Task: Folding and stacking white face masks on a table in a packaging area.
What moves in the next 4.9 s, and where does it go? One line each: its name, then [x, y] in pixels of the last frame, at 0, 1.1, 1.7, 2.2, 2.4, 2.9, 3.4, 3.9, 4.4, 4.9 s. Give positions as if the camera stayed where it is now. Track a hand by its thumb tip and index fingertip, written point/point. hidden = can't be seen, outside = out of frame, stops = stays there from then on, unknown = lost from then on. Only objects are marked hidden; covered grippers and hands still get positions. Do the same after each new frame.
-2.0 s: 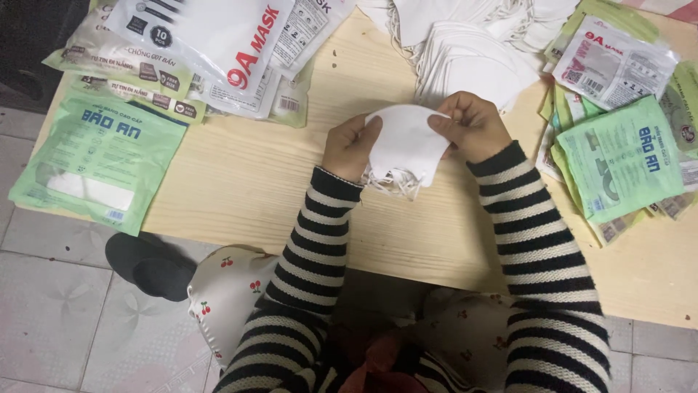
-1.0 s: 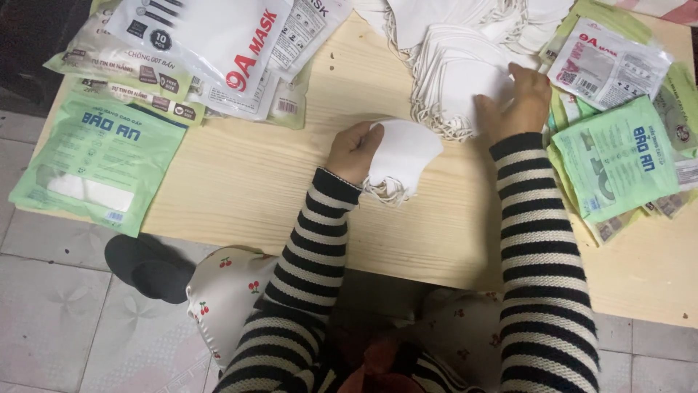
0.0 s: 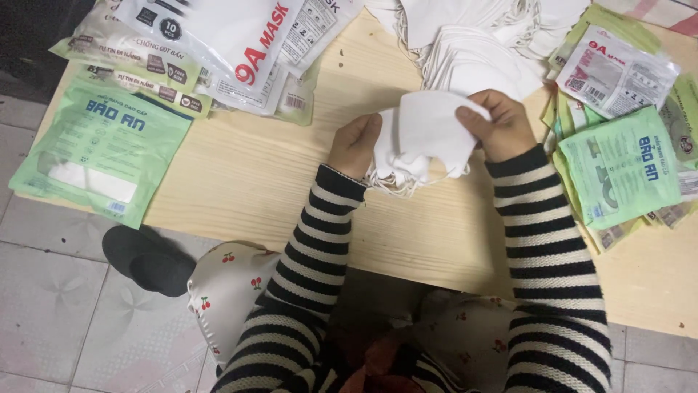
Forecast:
stack of white face masks: [393, 156] [413, 157] [413, 156] [413, 155] [413, 155] [412, 154] [410, 158] [417, 158] [414, 154] [412, 150]
white face mask: hidden [477, 91] [472, 90] [473, 90] [475, 90] [474, 91] [425, 150] hidden hidden hidden
left hand: [377, 119]/[388, 128] [391, 128]/[403, 133] [392, 130]/[396, 135] [391, 128]/[394, 137] [393, 126]/[395, 138] [390, 128]/[396, 140] [394, 121]/[399, 135] [391, 136]/[402, 122] [385, 138]/[400, 134] [391, 129]/[396, 122]
right hand: [458, 107]/[463, 107] [486, 107]/[515, 77] [505, 92]/[509, 86] [501, 100]/[505, 90] [501, 101]/[502, 93] [513, 82]/[521, 82] [439, 126]/[441, 121] [475, 112]/[516, 76] [498, 105]/[509, 89] [522, 75]/[528, 74]

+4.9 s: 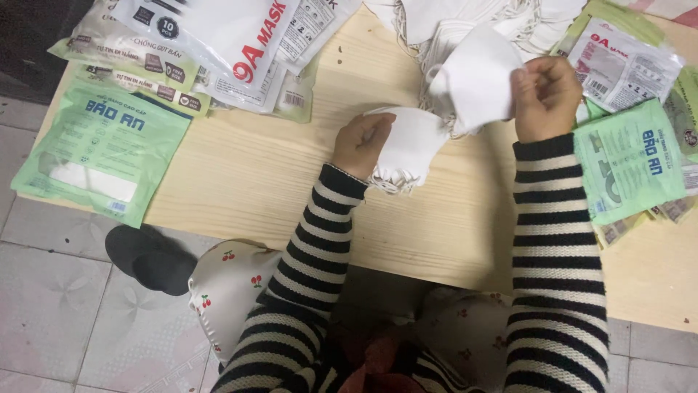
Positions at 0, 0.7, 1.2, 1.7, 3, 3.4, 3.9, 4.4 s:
left hand: [389, 125]/[394, 118] [394, 130]/[392, 141] [391, 129]/[384, 150] [382, 122]/[386, 120] [382, 122]/[369, 144] [383, 123]/[390, 127] stops
right hand: [521, 69]/[526, 68] [480, 96]/[503, 74] [490, 97]/[508, 81] [507, 75]/[516, 80] [486, 106]/[510, 78] [487, 106]/[501, 92] [483, 107]/[498, 102] [501, 89]/[506, 90]

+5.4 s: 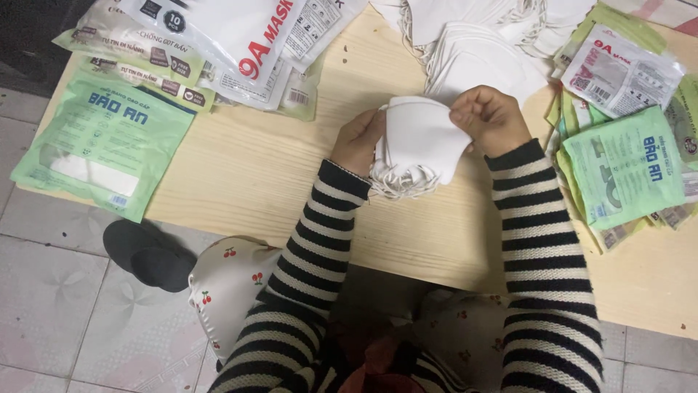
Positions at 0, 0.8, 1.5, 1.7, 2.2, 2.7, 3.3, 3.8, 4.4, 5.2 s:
white face mask: hidden hidden hidden hidden [471, 86] [468, 90] [432, 132] hidden hidden hidden
white face mask: hidden hidden hidden hidden hidden hidden hidden [467, 89] [468, 89] [453, 123]
left hand: [382, 109]/[393, 110] [398, 113]/[406, 118] [390, 109]/[400, 113] [391, 116]/[397, 116] [392, 116]/[397, 117] [388, 120]/[394, 110] [397, 115]/[402, 110] [392, 122]/[396, 126] [393, 122]/[394, 126] [382, 111]/[379, 136]
right hand: [452, 113]/[455, 107] [429, 129]/[439, 123] [438, 119]/[449, 113] [433, 116]/[441, 114] [487, 109]/[519, 78] [507, 86]/[508, 85] [458, 113]/[463, 110] [482, 107]/[511, 82] [505, 94]/[509, 91] [481, 99]/[488, 89]

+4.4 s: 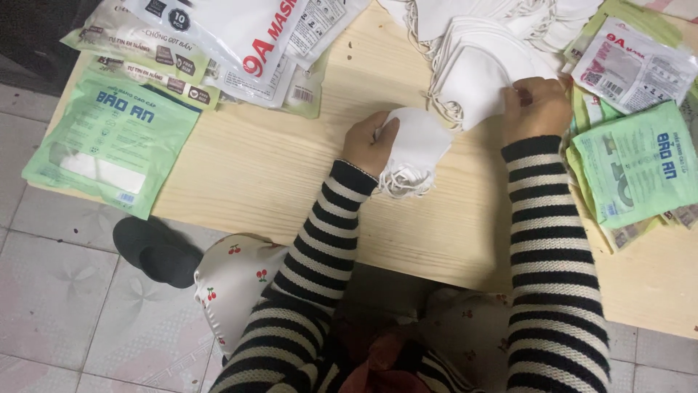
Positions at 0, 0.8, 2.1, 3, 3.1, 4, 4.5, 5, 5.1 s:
white face mask: [473, 85] [457, 120] [426, 133] hidden hidden hidden hidden hidden hidden
white face mask: hidden hidden hidden hidden hidden [483, 71] [486, 73] [461, 135] [443, 138]
left hand: [396, 120]/[398, 124] [385, 109]/[382, 134] [395, 108]/[406, 115] [392, 134]/[406, 115] [395, 134]/[406, 119] [390, 124]/[386, 136] [388, 116]/[396, 107] [387, 111]/[394, 120] [385, 111]/[399, 105]
right hand: [512, 90]/[516, 88] [486, 96]/[492, 86] [449, 110]/[453, 104] [520, 77]/[524, 80] [525, 74]/[530, 76] [493, 84]/[533, 54] [524, 77]/[534, 74] [502, 129]/[509, 119] [484, 130]/[486, 125]

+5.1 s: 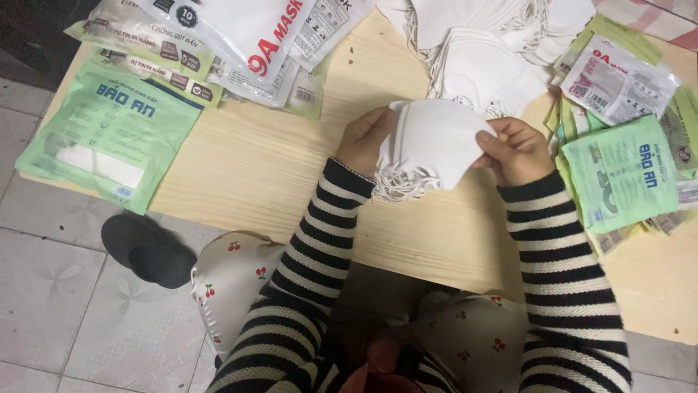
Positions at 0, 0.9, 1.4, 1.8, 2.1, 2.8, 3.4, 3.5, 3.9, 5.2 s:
stack of white face masks: [408, 151] [403, 142] [411, 137] [376, 115] [377, 113] [392, 126] [405, 143] [406, 142] [406, 147] [423, 148]
white face mask: [441, 140] [459, 122] [416, 126] hidden hidden hidden hidden hidden hidden hidden
bunch of white face masks: hidden hidden hidden [408, 152] [422, 142] [466, 99] hidden hidden hidden hidden
white face mask: hidden hidden hidden hidden hidden hidden [461, 149] [452, 151] [442, 146] hidden
left hand: [387, 111]/[401, 106] [382, 108]/[399, 109] [387, 108]/[396, 105] [345, 96]/[356, 84] [349, 96]/[358, 83] [371, 108]/[379, 99] [400, 117]/[414, 108] [402, 116]/[418, 108] [405, 119]/[423, 115] [403, 122]/[412, 122]
right hand: [479, 133]/[481, 129] [499, 123]/[495, 120] [466, 123]/[465, 123] [395, 160]/[420, 120] [413, 147]/[433, 115] [484, 99]/[502, 79] [485, 143]/[496, 128] [471, 143]/[481, 130] [465, 141]/[474, 129] [477, 114]/[492, 102]

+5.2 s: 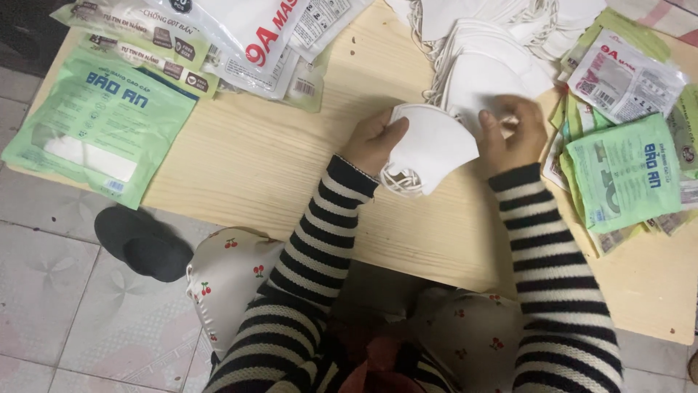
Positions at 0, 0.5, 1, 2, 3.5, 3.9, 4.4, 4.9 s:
stack of white face masks: [428, 146] [425, 146] [421, 143] [420, 138] [417, 148] [419, 153] [415, 149] [410, 146]
white face mask: [482, 85] [482, 85] [479, 89] [426, 132] hidden hidden hidden hidden
white face mask: hidden hidden hidden [481, 81] [423, 141] hidden hidden hidden
white face mask: hidden hidden hidden hidden [480, 87] [480, 87] [476, 96] [492, 106]
left hand: [407, 119]/[416, 119] [403, 118]/[410, 115] [399, 119]/[410, 113] [395, 112]/[401, 103] [403, 113]/[406, 118] [402, 124]/[401, 138] [400, 120]/[397, 135] [393, 115]/[384, 137]
right hand: [484, 112]/[499, 99] [476, 126]/[535, 79] [486, 114]/[523, 77] [471, 103]/[476, 101] [451, 117]/[455, 112] [481, 117]/[518, 83] [510, 98]/[517, 93] [513, 103]/[532, 96]

